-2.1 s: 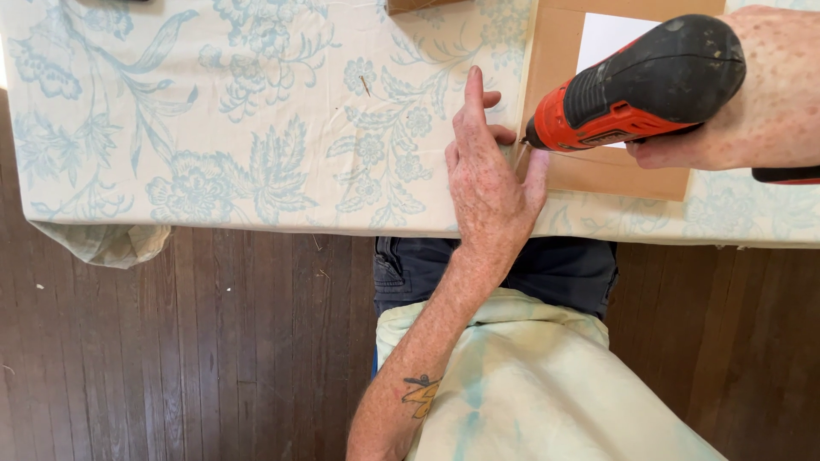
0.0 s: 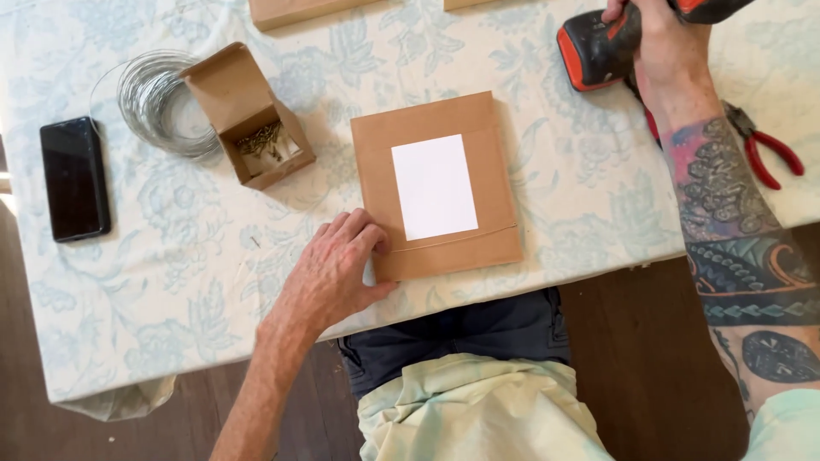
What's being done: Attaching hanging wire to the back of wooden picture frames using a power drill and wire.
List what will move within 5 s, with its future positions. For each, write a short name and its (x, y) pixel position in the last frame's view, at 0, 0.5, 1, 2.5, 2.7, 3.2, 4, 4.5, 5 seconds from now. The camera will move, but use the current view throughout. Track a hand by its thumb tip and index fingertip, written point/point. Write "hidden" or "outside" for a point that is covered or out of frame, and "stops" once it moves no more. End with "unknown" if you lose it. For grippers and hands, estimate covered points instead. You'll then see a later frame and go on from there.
orange and black cordless drill: (647, 19) outside stops
wooden frame with dark print: (436, 187) (427, 186) (422, 189) (429, 188) (429, 189) (428, 190) (431, 192) (442, 185) (461, 54)
left hand: (389, 284)/(378, 256) (391, 286)/(373, 252) (395, 285)/(376, 252) (392, 286)/(377, 250) (395, 283)/(376, 249) (393, 284)/(374, 249) (413, 292)/(364, 240) (355, 245)/(317, 203) (360, 146)/(343, 93)
right hand: outside/(629, 9) (617, 68)/(652, 29) (463, 282)/(468, 237) (500, 269)/(511, 228) (500, 269)/(513, 226) (498, 270)/(514, 229) (494, 277)/(524, 200) (544, 204)/(551, 163) (586, 125)/(602, 59)

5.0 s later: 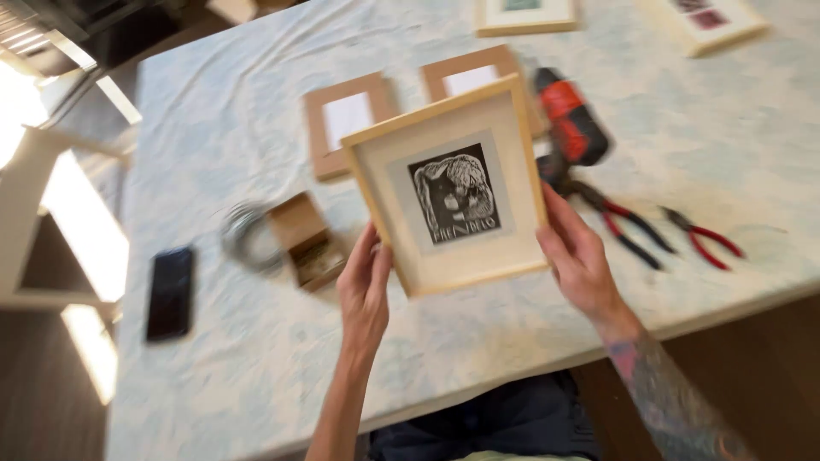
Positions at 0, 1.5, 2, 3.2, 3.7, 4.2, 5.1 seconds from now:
wooden frame with dark print: (451, 190) hidden hidden hidden (718, 133) (718, 133) hidden
wooden frame with cat drawings: (474, 70) (474, 70) (473, 77) outside (450, 287) (446, 304) (440, 289)
short curved piece of wire: hidden (473, 92) (477, 91) hidden (267, 311) (269, 313) (274, 316)
left hand: (388, 250)/(376, 217) (473, 131)/(464, 129) (447, 132)/(443, 131) outside (335, 315)/(343, 315) (339, 325)/(348, 329) (314, 329)/(325, 327)
right hand: (547, 227)/(549, 185) (636, 69)/(640, 62) (514, 83)/(520, 75) outside (586, 289)/(565, 249) (560, 300)/(548, 257) (560, 275)/(522, 255)

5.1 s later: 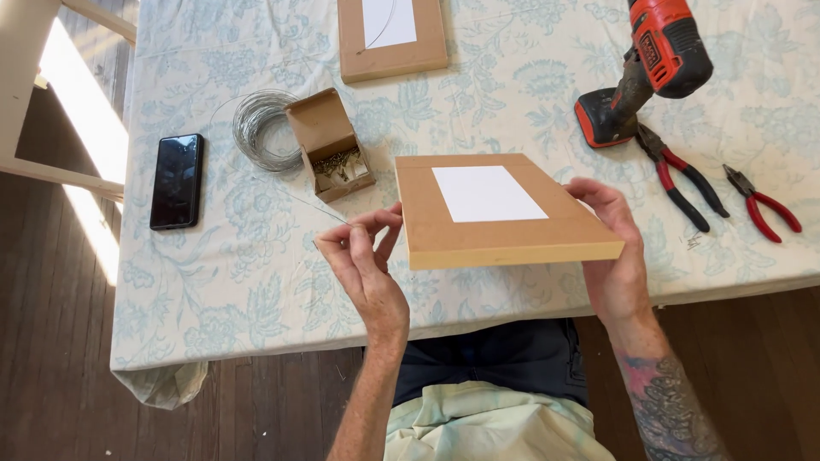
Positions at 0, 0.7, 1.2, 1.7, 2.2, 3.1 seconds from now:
orange and black cordless drill: (650, 64) (650, 64) (650, 64) (692, 178) (670, 296) (665, 293)
wooden frame with cat drawings: (497, 205) (469, 228) (466, 226) (466, 226) (458, 224) (455, 224)
short curved piece of wire: (311, 206) (315, 230) (317, 242) (300, 255) stops
left hand: (352, 229)/(361, 230) (370, 261)/(375, 261) (316, 301)/(310, 302) (442, 280)/(415, 255) (560, 274)/(505, 249) (544, 272)/(499, 250)
right hand: (625, 213)/(579, 189) (543, 250)/(534, 217) (627, 112)/(663, 74) (645, 202)/(634, 155) (631, 322)/(623, 296) (630, 322)/(631, 311)

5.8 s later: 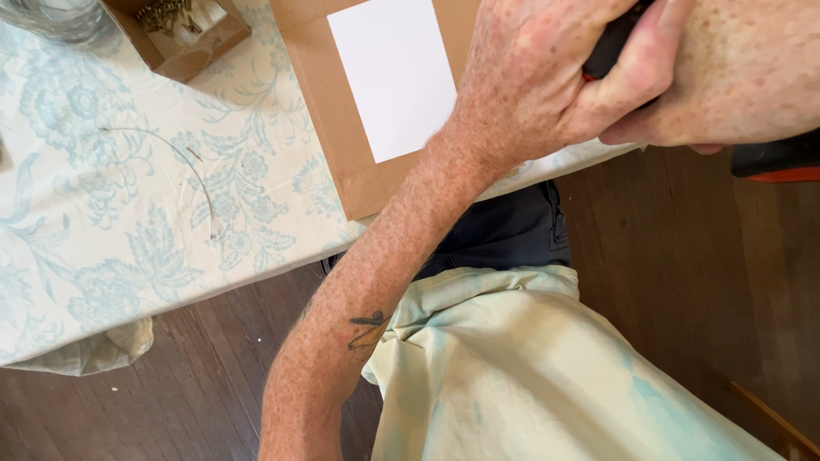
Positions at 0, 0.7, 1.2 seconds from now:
orange and black cordless drill: (666, 83) (658, 80) (651, 74)
left hand: (657, 2)/(626, 33) (649, 18)/(661, 16) (652, 6)/(665, 24)
right hand: (603, 125)/(677, 140) (588, 124)/(611, 130) (595, 124)/(639, 129)

